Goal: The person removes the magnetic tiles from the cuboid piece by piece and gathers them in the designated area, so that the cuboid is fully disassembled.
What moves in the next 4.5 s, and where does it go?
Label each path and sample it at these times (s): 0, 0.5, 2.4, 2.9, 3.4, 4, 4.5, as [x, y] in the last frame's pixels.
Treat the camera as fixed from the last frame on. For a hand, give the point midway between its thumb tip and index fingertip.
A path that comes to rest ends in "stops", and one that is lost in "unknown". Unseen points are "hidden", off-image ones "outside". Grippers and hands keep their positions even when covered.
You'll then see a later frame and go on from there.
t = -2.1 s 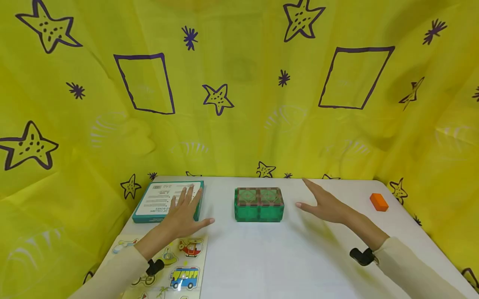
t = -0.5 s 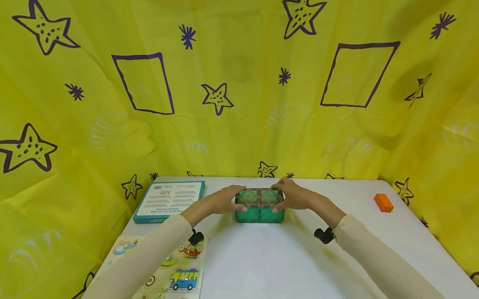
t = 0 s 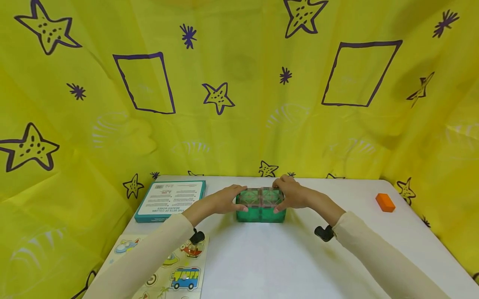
pink square magnetic tile: [272, 196] [272, 197] [346, 196] hidden hidden [350, 198] [350, 198]
right hand: [276, 200] [276, 198] [357, 200] unknown

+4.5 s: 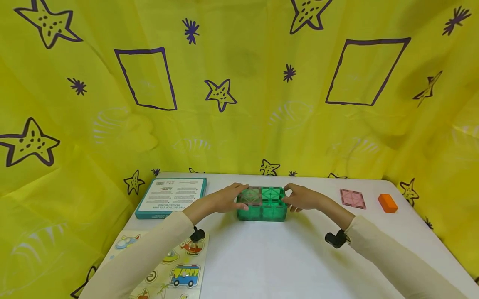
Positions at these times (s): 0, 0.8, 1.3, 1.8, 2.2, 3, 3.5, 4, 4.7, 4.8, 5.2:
green square magnetic tile: [285, 203] [289, 204] [293, 207] [315, 193] [323, 193] stops
right hand: [287, 196] [295, 205] [299, 209] [322, 195] [330, 194] [332, 201] [327, 197] [294, 191] [276, 210] stops

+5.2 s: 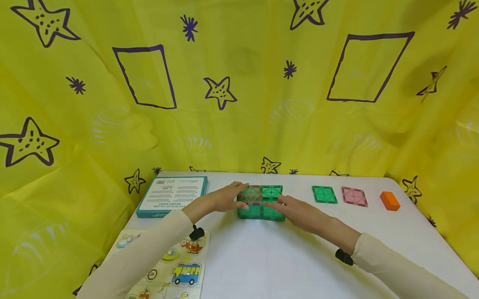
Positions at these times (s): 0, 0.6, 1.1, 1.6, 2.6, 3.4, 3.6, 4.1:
green square magnetic tile: [273, 212] [287, 181] [302, 185] [300, 188] stops
right hand: [278, 210] [293, 175] [305, 177] [301, 181] [298, 184] [282, 174] [275, 176] [271, 187]

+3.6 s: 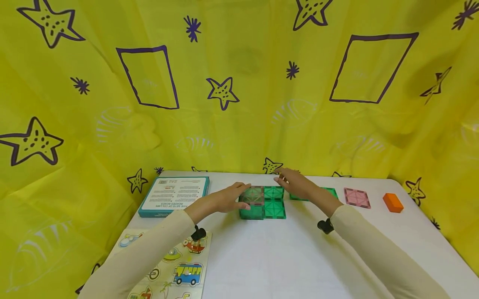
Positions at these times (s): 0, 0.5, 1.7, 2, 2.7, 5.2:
right hand: [277, 177] [273, 187] [278, 189] [277, 189] [282, 182] unknown

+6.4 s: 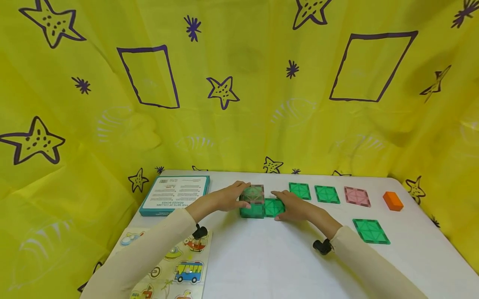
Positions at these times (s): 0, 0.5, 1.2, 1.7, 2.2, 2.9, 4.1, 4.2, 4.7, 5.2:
green square magnetic tile: [275, 208] [276, 208] [304, 215] [329, 221] [333, 223] [333, 219] stops
right hand: [276, 206] [277, 207] [306, 215] [332, 222] [337, 229] [298, 205] [258, 193] stops

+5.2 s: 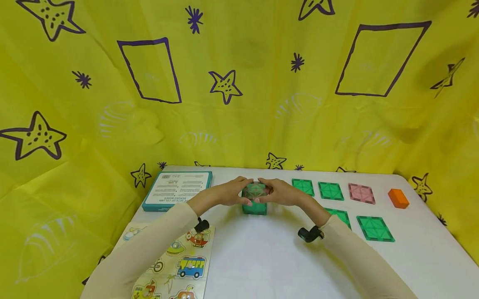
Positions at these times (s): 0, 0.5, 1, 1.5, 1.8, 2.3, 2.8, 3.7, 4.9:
pink square magnetic tile: [255, 191] [256, 189] [257, 187] [260, 178] [275, 174] [298, 195] [307, 210] [305, 211] hidden
right hand: [260, 189] [260, 188] [260, 187] [268, 180] [279, 175] [302, 196] [312, 209] [309, 216] [273, 199]

